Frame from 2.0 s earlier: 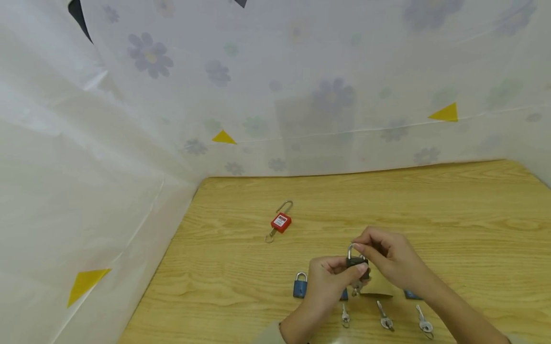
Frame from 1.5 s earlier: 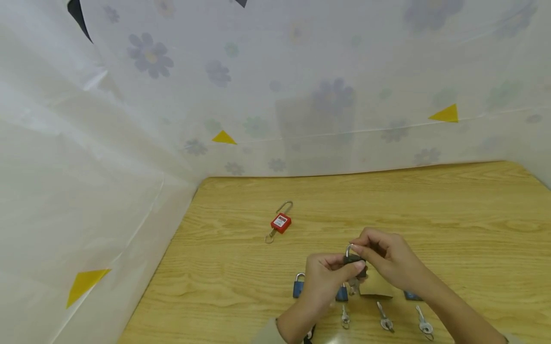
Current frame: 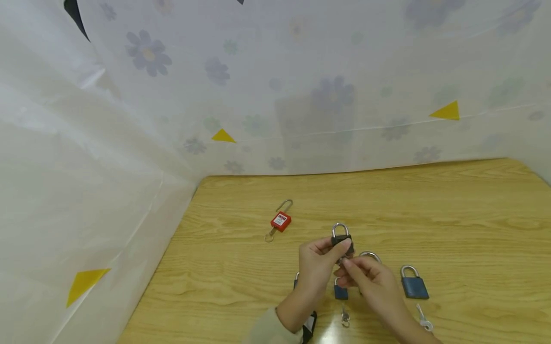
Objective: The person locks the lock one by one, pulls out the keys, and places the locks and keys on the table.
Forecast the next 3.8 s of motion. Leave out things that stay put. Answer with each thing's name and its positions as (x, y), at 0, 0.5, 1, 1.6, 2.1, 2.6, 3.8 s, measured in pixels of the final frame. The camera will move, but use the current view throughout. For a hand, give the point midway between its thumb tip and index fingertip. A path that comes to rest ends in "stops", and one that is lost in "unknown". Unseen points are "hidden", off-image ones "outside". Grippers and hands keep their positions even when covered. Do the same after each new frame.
small black padlock: (342, 243) (341, 243) (339, 241) (317, 234) (317, 237) (320, 240) (334, 235)
small silver key on ring: (343, 261) (344, 262) (343, 263) (332, 254) (335, 257) stops
left hand: (352, 240) (351, 239) (348, 236) (325, 231) (326, 235) (328, 238) (336, 234)

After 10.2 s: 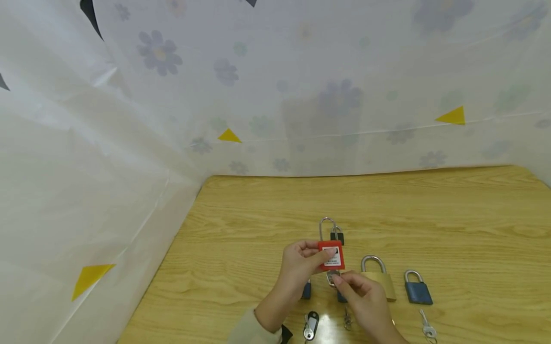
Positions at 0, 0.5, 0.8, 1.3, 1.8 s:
red padlock with white label: (331, 255) (332, 255) (332, 255) (335, 252) (317, 227)
left hand: (334, 247) (333, 247) (334, 246) (335, 244) (322, 225)

